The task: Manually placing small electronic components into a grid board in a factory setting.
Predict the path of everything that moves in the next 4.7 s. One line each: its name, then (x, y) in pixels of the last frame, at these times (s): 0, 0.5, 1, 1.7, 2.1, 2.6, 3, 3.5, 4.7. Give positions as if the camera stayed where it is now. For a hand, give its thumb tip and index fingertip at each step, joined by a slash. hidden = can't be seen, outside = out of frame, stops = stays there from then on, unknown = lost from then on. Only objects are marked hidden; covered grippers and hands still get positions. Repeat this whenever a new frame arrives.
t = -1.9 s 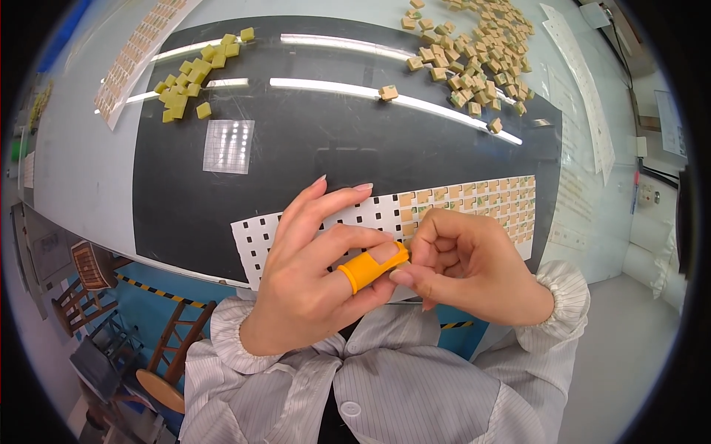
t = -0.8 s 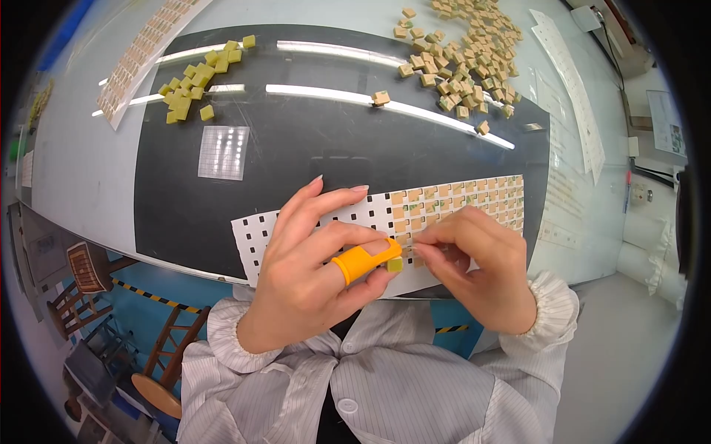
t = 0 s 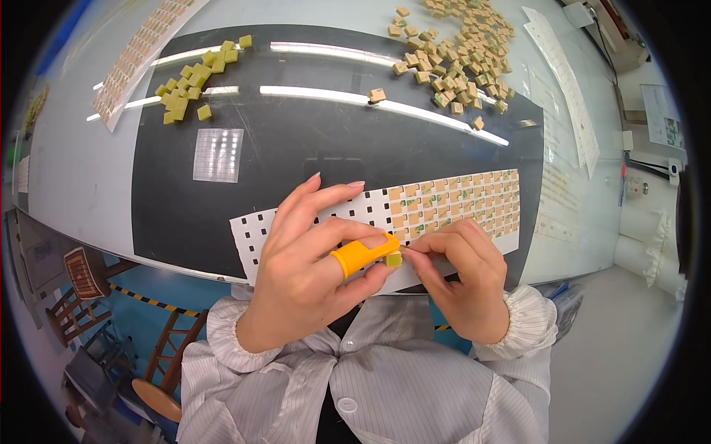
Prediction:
small tan sticker: (403, 248) (396, 258) (395, 259) (394, 261) (394, 261) (394, 262) hidden hidden hidden
right hand: (410, 256)/(421, 248) (408, 260)/(416, 258) (405, 266)/(413, 262) (406, 265)/(411, 261) (403, 267)/(412, 261) (400, 268)/(412, 263) (394, 273)/(411, 266) (393, 268)/(406, 268) (393, 268)/(413, 261)

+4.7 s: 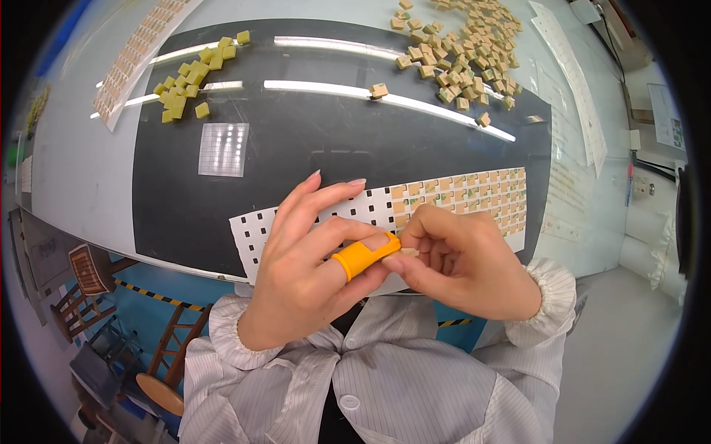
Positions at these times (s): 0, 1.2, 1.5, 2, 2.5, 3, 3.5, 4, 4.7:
small tan sticker: hidden (402, 238) (402, 239) (398, 257) (396, 258) (395, 260) (395, 261) hidden hidden
right hand: (396, 268)/(417, 261) (416, 246)/(422, 234) (417, 244)/(424, 236) (407, 259)/(417, 260) (407, 261)/(416, 261) (400, 264)/(412, 259) (405, 270)/(409, 251) (419, 230)/(424, 221) (414, 233)/(417, 221)

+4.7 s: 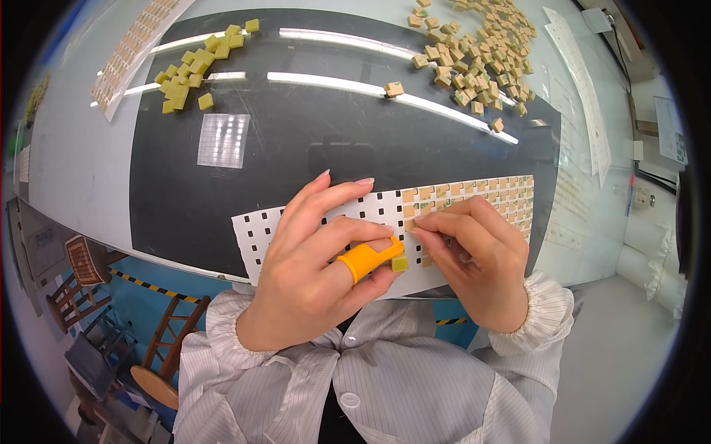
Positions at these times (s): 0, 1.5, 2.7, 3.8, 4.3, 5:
small tan sticker: (409, 211) (409, 211) (409, 211) (409, 225) (399, 259) (399, 259)

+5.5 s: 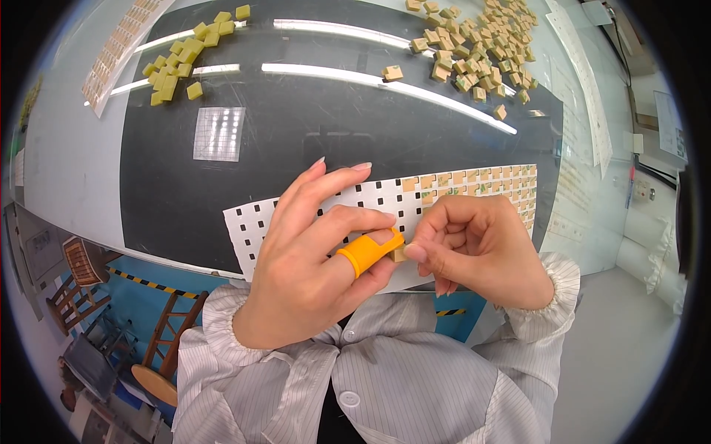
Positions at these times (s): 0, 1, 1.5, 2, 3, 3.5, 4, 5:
small tan sticker: (409, 184) (409, 184) (409, 184) (407, 183) (407, 245) (402, 253) (400, 253) hidden
left hand: (378, 260)/(376, 244) (379, 258)/(377, 241) (376, 260)/(371, 244) (371, 257)/(381, 238) (370, 257)/(384, 238) (372, 259)/(390, 240) (372, 258)/(390, 239) (373, 259)/(372, 241)
right hand: (409, 253)/(423, 254) (408, 266)/(421, 252) (426, 192)/(428, 182) (422, 189)/(424, 180) (421, 239)/(432, 236) (413, 252)/(420, 254) (411, 253)/(417, 254) (422, 254)/(436, 236)

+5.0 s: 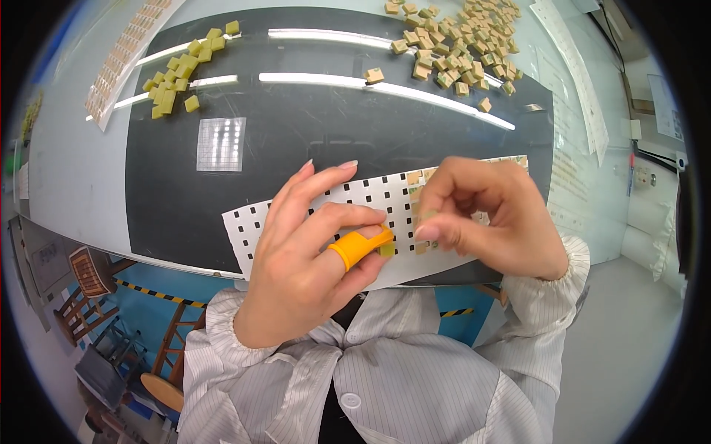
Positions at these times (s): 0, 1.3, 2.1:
left hand: (369, 257)/(367, 239) (400, 243)/(397, 218) (401, 246)/(394, 227)
right hand: (414, 248)/(428, 230) (247, 29)/(257, 19) (227, 89)/(222, 75)

